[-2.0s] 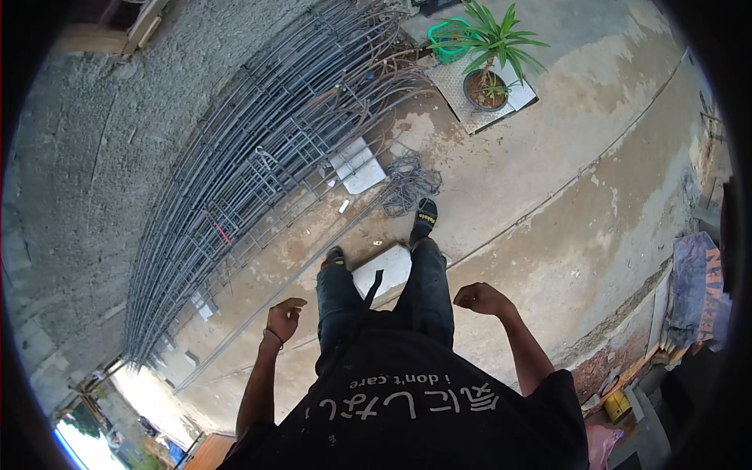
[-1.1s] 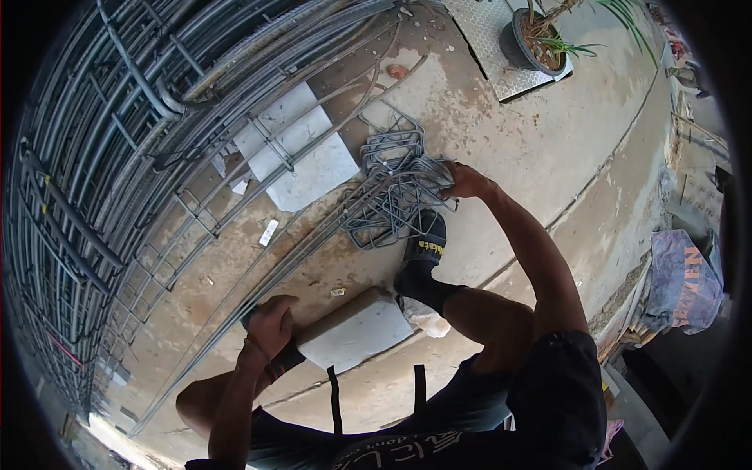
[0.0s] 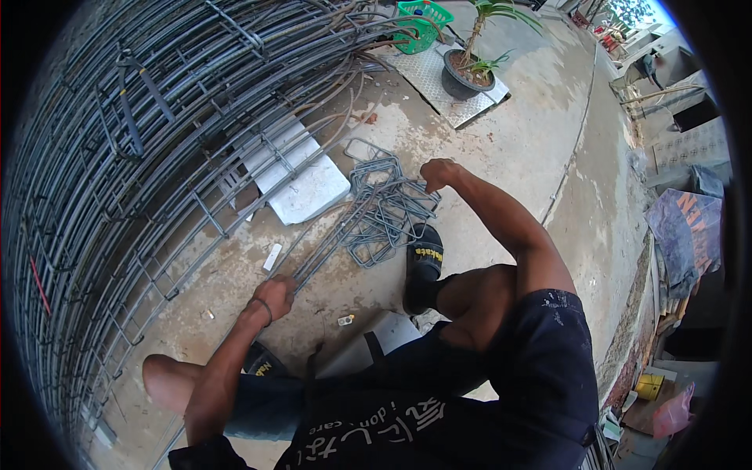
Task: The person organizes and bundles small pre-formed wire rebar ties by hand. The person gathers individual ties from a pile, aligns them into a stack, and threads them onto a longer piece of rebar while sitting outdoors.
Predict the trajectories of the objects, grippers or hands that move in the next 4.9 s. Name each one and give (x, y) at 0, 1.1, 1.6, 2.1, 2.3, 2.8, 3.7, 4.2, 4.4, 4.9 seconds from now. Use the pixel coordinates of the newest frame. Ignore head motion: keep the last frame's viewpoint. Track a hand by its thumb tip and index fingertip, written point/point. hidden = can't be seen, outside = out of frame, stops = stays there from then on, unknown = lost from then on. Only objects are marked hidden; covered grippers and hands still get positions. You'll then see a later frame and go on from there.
bundle of long rebar rods: (286, 286) (295, 279) (289, 271) (287, 272) (269, 262) (247, 251) (256, 255) stops
pile of rectangular wire ties: (389, 220) (379, 221) (379, 220) (385, 222) (382, 222) (385, 223) (380, 227) (380, 226) (375, 228) (367, 239)
left hand: (290, 295)/(294, 286) (290, 281)/(272, 263) (287, 271)/(275, 253) (286, 271)/(281, 260) (271, 264)/(264, 249) (255, 250)/(250, 237) (308, 246)/(309, 223) (319, 254)/(324, 242) (318, 254)/(323, 242) (333, 251)/(324, 243)
right hand: (430, 195)/(433, 182) (418, 207)/(420, 194) (399, 204)/(401, 191) (417, 209)/(416, 194) (422, 209)/(420, 194) (423, 210)/(419, 197) (418, 220)/(419, 204) (404, 213)/(413, 199) (387, 229)/(406, 215) (369, 268)/(373, 269)

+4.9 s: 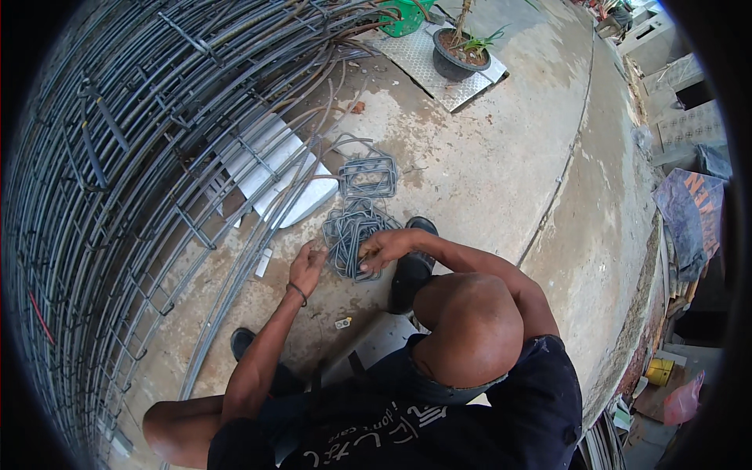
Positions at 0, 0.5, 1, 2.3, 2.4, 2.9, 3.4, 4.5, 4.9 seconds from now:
stack of rectangular wire ties: (368, 176) (366, 179) (362, 180) (404, 217) (407, 218) (399, 219) (428, 204) (404, 201) (348, 239)
left hand: (326, 251)/(316, 242) (326, 264)/(323, 253) (320, 255)/(321, 243) (387, 236)/(379, 236) (386, 239)/(379, 238) (392, 242)/(391, 245) (378, 252)/(374, 258) (436, 237)/(381, 155) (405, 241)/(341, 187)
right hand: (363, 269)/(368, 268) (375, 175)/(386, 154) (375, 192)/(382, 168) (418, 219)/(428, 166) (421, 220)/(433, 171) (421, 214)/(416, 176) (450, 191)/(450, 178) (420, 196)/(413, 127) (374, 236)/(345, 166)

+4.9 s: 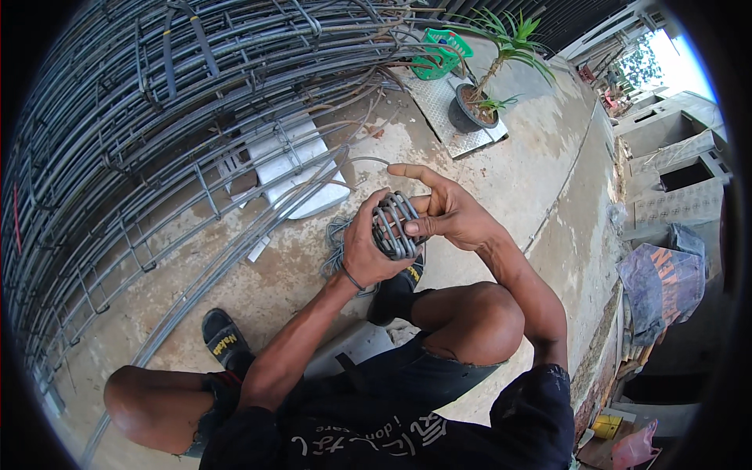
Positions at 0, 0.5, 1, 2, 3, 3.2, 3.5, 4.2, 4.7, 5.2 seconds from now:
stack of rectangular wire ties: (396, 226) (388, 230) (383, 233) (370, 241) (382, 237) (375, 244) (351, 234) (332, 234) (345, 237) (360, 240)
single rectangular wire tie: hidden hidden hidden (394, 226) (410, 239) (412, 241) (415, 243) (413, 243) (430, 230) (369, 230)
left hand: (418, 248)/(381, 189) (418, 269)/(378, 195) (404, 263)/(371, 203) (394, 257)/(361, 202) (406, 261)/(369, 202) (400, 261)/(368, 213) (378, 248)/(348, 208) (358, 241)/(329, 216) (372, 250)/(335, 214) (384, 254)/(348, 211)
right hand: (411, 230)/(393, 172) (394, 231)/(383, 187) (393, 211)/(388, 186) (396, 209)/(389, 183) (376, 240)/(374, 194) (367, 249)/(361, 196) (407, 206)/(406, 200) (405, 263)/(411, 257) (437, 210)/(438, 216) (357, 210)/(361, 222)

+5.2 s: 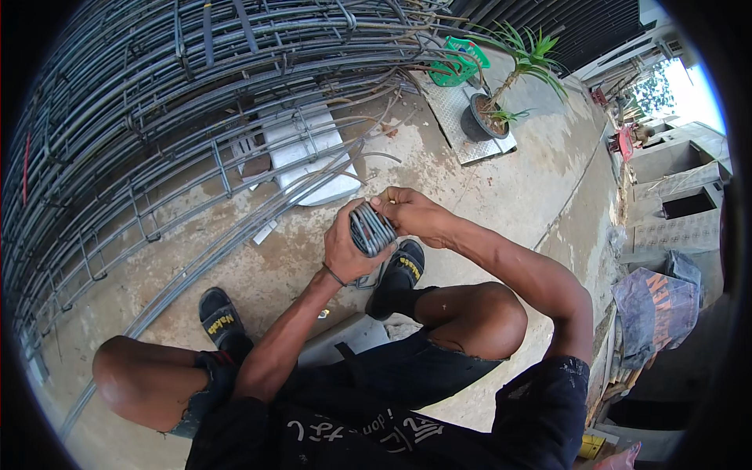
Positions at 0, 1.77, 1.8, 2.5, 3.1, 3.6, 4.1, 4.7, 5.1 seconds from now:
bundle of long rebar rods: (248, 226) (270, 244) (276, 243) (283, 265) (283, 262) (284, 262) (294, 278) (286, 291) (292, 283)
stack of rectangular wire ties: (370, 229) (464, 208) (468, 207) (422, 180) (395, 185) (376, 197) (402, 214) (405, 211) (398, 215)
left hand: (391, 246)/(361, 200) (281, 261)/(270, 253) (283, 262)/(271, 254) (294, 272)/(284, 262) (294, 270)/(283, 260) (303, 267)/(289, 260) (306, 276)/(298, 273) (327, 300)/(314, 303) (315, 285)/(305, 287)
right hand: (370, 199)/(372, 213) (468, 195)/(464, 197) (473, 192)/(468, 193) (423, 153)/(428, 156) (402, 185)/(404, 170) (369, 210)/(382, 198) (401, 198)/(414, 200) (410, 205)/(412, 201) (397, 216)/(399, 211)

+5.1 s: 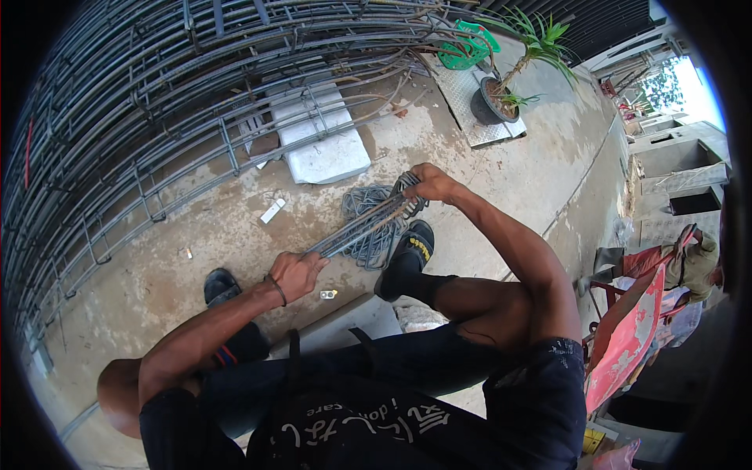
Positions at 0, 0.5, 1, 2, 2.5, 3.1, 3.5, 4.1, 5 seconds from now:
bundle of long rebar rods: (300, 261) (296, 252) (291, 249) (264, 228) (232, 220) (242, 224) (249, 225) (255, 211) (269, 227)
stack of rectangular wire ties: (408, 194) (392, 194) (378, 199) (324, 187) (282, 175) (273, 219) (275, 227) (276, 214) (291, 231)
single rectangular wire tie: hidden hidden hidden hidden hidden (349, 180) (361, 172) (459, 149) (416, 99)
left hand: (323, 263)/(313, 265) (313, 240)/(304, 248) (310, 243)/(302, 246) (277, 242)/(272, 226) (262, 230)/(249, 170) (269, 238)/(270, 197) (287, 229)/(273, 206) (288, 214)/(272, 194) (303, 230)/(288, 204)
right hand: (407, 194)/(409, 190) (383, 205)/(395, 196) (376, 214)/(387, 200) (323, 203)/(330, 183) (280, 198)/(286, 170) (352, 236)/(355, 233) (361, 171)/(368, 163) (481, 143)/(479, 148) (391, 82)/(395, 78)

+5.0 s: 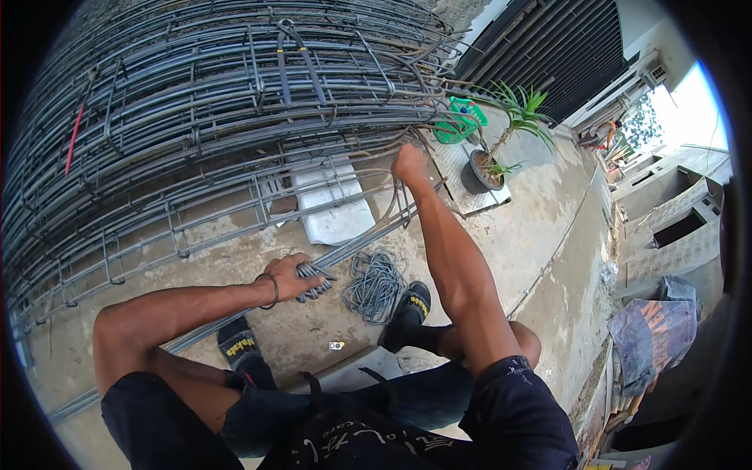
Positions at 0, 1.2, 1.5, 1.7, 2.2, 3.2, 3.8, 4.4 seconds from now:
bundle of long rebar rods: (291, 277) (296, 293) (288, 288) (282, 277) (291, 278) (288, 277) stops
single rectangular wire tie: (418, 174) (398, 205) (357, 235) (321, 263) (325, 283) (323, 277) (323, 278) (319, 272)
small bunch of wire ties: hidden hidden hidden hidden hidden (434, 282) (405, 278) (384, 259)
left hand: (324, 281)/(308, 259) (326, 291)/(314, 283) (316, 284)/(303, 276) (311, 250)/(299, 255) (322, 268)/(308, 260) (318, 267)/(303, 263) (318, 266)/(306, 266) (312, 261)/(302, 262)
right hand: (399, 158)/(401, 155) (388, 185)/(386, 178) (370, 230)/(364, 226) (340, 274)/(329, 255) (422, 283)/(415, 271) (452, 272)/(454, 273) (427, 275)/(429, 276) (400, 257)/(400, 259)

